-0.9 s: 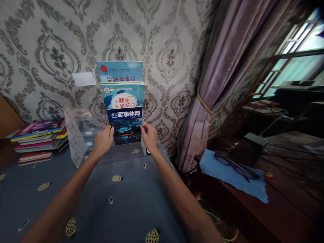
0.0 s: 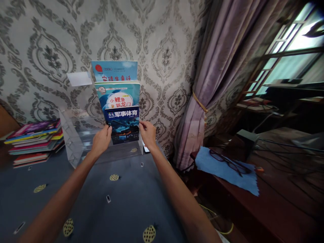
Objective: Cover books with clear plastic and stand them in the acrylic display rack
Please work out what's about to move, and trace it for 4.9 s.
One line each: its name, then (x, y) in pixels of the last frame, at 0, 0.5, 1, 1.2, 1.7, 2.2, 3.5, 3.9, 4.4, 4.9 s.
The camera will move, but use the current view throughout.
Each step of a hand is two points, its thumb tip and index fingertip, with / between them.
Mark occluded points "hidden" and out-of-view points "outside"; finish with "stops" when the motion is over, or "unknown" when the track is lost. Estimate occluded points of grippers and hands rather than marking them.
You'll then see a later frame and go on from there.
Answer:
purple and pink book: (35, 128) (35, 128) (35, 128) (35, 128) (35, 128) (35, 128) (34, 128) (33, 131) (31, 134) (26, 149)
right hand: (140, 124)/(136, 123) (143, 122)/(140, 120) (147, 118)/(143, 116) (148, 115)/(144, 113) (128, 122)/(123, 119) (78, 201)/(77, 204) (82, 197)/(78, 199) stops

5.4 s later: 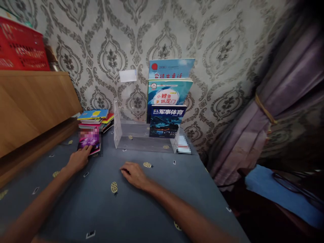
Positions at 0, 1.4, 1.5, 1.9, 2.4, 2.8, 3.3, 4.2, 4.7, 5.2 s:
purple and pink book: (89, 140) (115, 181) (120, 184) (142, 190) (145, 189) (144, 188) (145, 188) (144, 182) stops
left hand: (84, 156)/(93, 148) (108, 164)/(110, 158) (114, 166)/(116, 159) (140, 169)/(142, 162) (135, 166)/(137, 161) (134, 165)/(136, 161) (127, 159)/(132, 155) (128, 160)/(133, 155) (129, 161)/(134, 157) (130, 163)/(135, 163)
right hand: (122, 171)/(118, 172) (130, 172)/(125, 170) (133, 172)/(128, 172) (144, 170)/(139, 168) (152, 168)/(147, 165) (153, 168)/(149, 165) (155, 166)/(151, 164) (158, 163)/(153, 161) stops

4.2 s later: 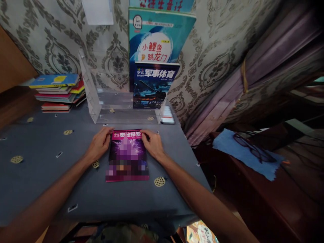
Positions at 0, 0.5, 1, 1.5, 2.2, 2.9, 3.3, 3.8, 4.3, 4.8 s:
left hand: (109, 135)/(115, 129) (110, 136)/(116, 131) (112, 138)/(118, 136) (118, 138)/(123, 136) (132, 137)/(141, 134) (142, 145)/(143, 136) (143, 149)/(144, 137) (145, 158)/(144, 145) (144, 173)/(147, 145) (148, 188)/(150, 158)

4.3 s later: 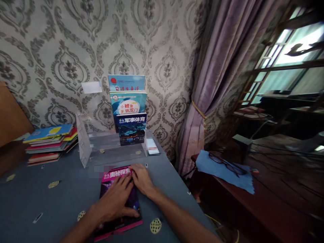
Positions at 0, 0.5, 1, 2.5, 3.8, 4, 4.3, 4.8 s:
purple and pink book: (119, 200) (120, 195) (119, 192) (119, 184) stops
left hand: (137, 219)/(137, 182) (141, 238)/(141, 197) (138, 223)/(140, 193) (138, 206)/(138, 185) (137, 206)/(136, 188) (137, 206)/(136, 187) (138, 205)/(136, 187) (121, 178)/(122, 174)
right hand: (133, 172)/(127, 170) (133, 172)/(127, 170) (134, 171)/(127, 168) (133, 169)/(127, 166) (132, 166)/(127, 163) (133, 165)/(129, 159) (132, 165)/(128, 161) (133, 166)/(127, 162)

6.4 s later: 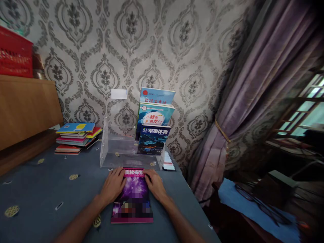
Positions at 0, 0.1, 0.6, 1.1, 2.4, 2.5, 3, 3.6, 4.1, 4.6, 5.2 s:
purple and pink book: (133, 194) (133, 196) (132, 193) (131, 193) (129, 192) (130, 192) (133, 190) (123, 194) (122, 195) stops
left hand: (124, 178)/(126, 173) (124, 178)/(126, 173) (125, 178)/(126, 174) (124, 178)/(125, 173) (141, 179)/(145, 175) (141, 183)/(146, 180) (148, 224)/(153, 218) (141, 200)/(134, 200) (143, 187)/(137, 185) (143, 184)/(135, 188) (138, 200)/(135, 187)
right hand: (146, 176)/(140, 174) (146, 176)/(140, 174) (146, 168)/(146, 156) (146, 179)/(142, 167) (147, 177)/(142, 168) (147, 177)/(142, 168) (147, 176)/(142, 169) (148, 177)/(143, 169) (149, 177)/(144, 170) (150, 176)/(144, 168) (145, 180)/(139, 174)

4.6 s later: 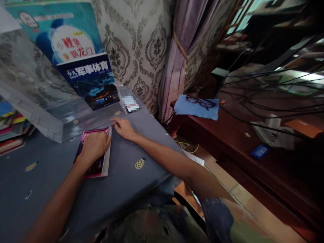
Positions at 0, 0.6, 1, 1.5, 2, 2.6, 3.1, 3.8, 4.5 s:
purple and pink book: (93, 153) (94, 154) (96, 150) (98, 143) (98, 143) (99, 144) (98, 147) (97, 147) (101, 148)
left hand: (108, 135)/(104, 141) (109, 148)/(105, 140) (101, 171)/(105, 152) (111, 161)/(110, 150) (109, 160)/(110, 151) (110, 162)/(110, 151) (96, 153)/(99, 146) (88, 165)/(88, 152) (90, 142)/(89, 137)
right hand: (115, 124)/(108, 120) (111, 130)/(105, 128) (111, 129)/(105, 127) (111, 129)/(105, 126) (111, 131)/(105, 128) (108, 141)/(104, 135) (116, 156)/(110, 148) (116, 156)/(110, 149) (99, 141)/(99, 134)

